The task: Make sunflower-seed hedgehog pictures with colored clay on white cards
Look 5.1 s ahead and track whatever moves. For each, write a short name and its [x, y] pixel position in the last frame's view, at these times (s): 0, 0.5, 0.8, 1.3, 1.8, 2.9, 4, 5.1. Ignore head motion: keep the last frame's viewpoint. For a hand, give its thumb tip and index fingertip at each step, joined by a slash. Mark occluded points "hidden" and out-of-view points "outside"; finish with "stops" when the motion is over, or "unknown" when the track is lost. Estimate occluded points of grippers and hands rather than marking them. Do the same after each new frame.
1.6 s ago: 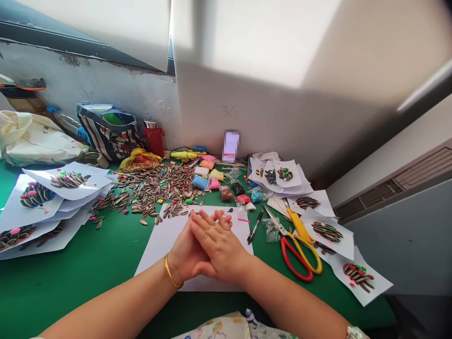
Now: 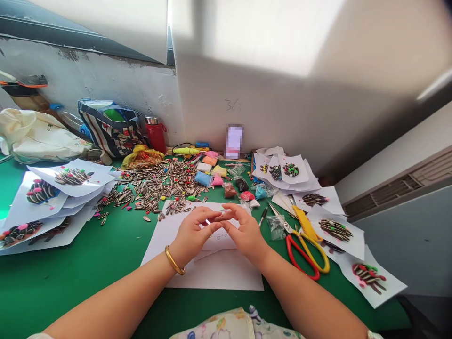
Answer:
left hand: [223, 223]/[223, 214] [219, 219]/[222, 213] [219, 220]/[221, 219] [221, 224]/[223, 219] [220, 221]/[221, 218] [220, 221]/[220, 223] [218, 216]/[221, 211] [219, 218]/[218, 217]
right hand: [222, 221]/[220, 209] [219, 223]/[214, 219] [218, 227]/[215, 224] [219, 226]/[217, 231] [219, 225]/[219, 232] [216, 230]/[216, 234] [218, 227]/[215, 230] [217, 226]/[213, 228]

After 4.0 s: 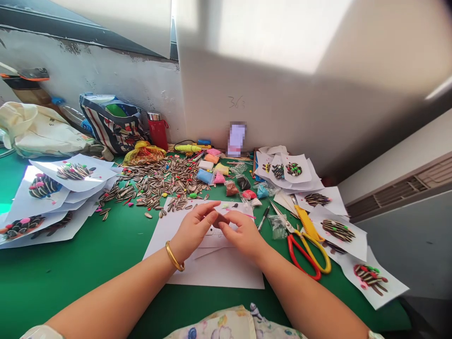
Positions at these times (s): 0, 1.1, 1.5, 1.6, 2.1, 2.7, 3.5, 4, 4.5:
left hand: [220, 214]/[223, 209] [221, 216]/[220, 215] [220, 215]/[221, 212] [221, 217]/[222, 212] [221, 220]/[222, 217] [222, 217]/[221, 217] [221, 214]/[222, 213] [223, 216]/[219, 218] [221, 213]/[221, 217]

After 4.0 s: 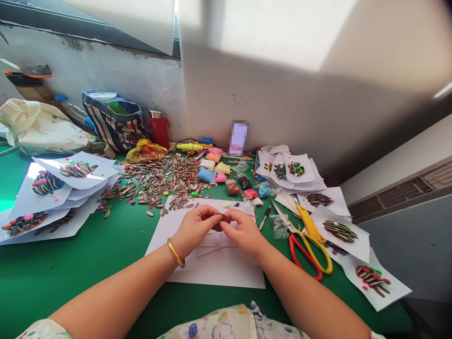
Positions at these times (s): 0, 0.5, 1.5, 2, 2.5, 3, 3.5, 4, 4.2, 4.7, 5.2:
left hand: [224, 215]/[220, 217] [222, 212]/[223, 216] [223, 216]/[222, 218] [223, 217]/[221, 218] [222, 214]/[219, 217] [220, 210]/[220, 212] [223, 214]/[219, 213] [224, 215]/[224, 216] [224, 213]/[225, 209] [225, 216]/[222, 215] [223, 215]/[220, 215]
right hand: [220, 224]/[218, 225] [222, 220]/[218, 223] [220, 224]/[219, 227] [219, 226]/[219, 229] [220, 225]/[217, 227] [222, 221]/[217, 221] [220, 222]/[218, 221] [221, 219]/[218, 222] [225, 215]/[221, 218] [222, 222]/[221, 225] [225, 219]/[224, 221]

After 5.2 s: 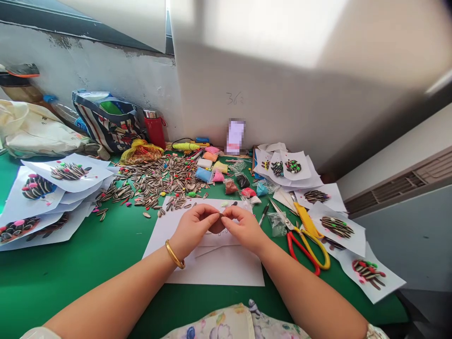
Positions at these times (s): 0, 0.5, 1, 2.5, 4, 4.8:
left hand: [221, 215]/[218, 215] [219, 214]/[221, 210] [221, 214]/[219, 218] [208, 215]/[214, 212] [209, 217]/[215, 217] [219, 228]/[221, 219]

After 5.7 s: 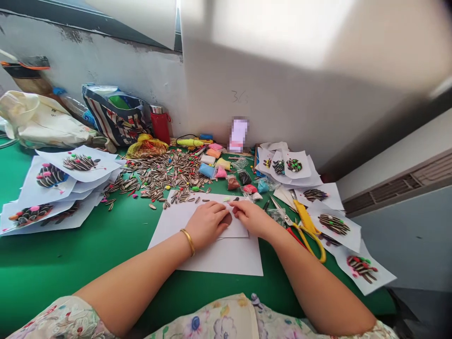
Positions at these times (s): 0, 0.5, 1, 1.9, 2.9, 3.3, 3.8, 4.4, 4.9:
left hand: [228, 224]/[232, 216] [217, 218]/[228, 210] [218, 211]/[226, 208] [218, 209]/[226, 209] [220, 216]/[227, 210] [221, 234]/[229, 214] stops
right hand: [238, 211]/[228, 204] [229, 223]/[226, 207] [226, 224]/[224, 210] [221, 223]/[224, 203] [225, 224]/[225, 203] [229, 220]/[228, 202] [230, 215]/[228, 203] [236, 238]/[230, 216] [232, 238]/[227, 215]

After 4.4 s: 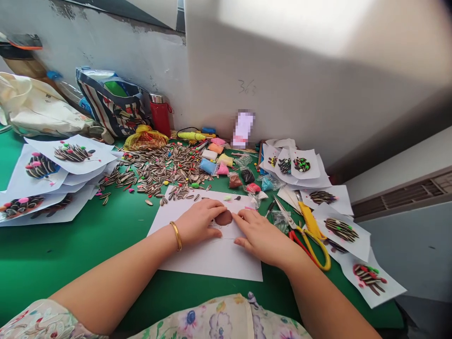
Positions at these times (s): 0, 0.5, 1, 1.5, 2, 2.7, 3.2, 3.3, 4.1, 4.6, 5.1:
left hand: [220, 236]/[229, 214] [220, 235]/[229, 215] [216, 233]/[225, 206] [214, 232]/[225, 203] stops
right hand: [235, 240]/[230, 216] [231, 239]/[227, 214] [227, 231]/[224, 210] [221, 232]/[217, 213] [218, 229]/[214, 213] [216, 231]/[212, 215] [214, 231]/[212, 211] [213, 232]/[212, 212] [221, 237]/[216, 223] [222, 237]/[215, 224] [226, 236]/[219, 227]

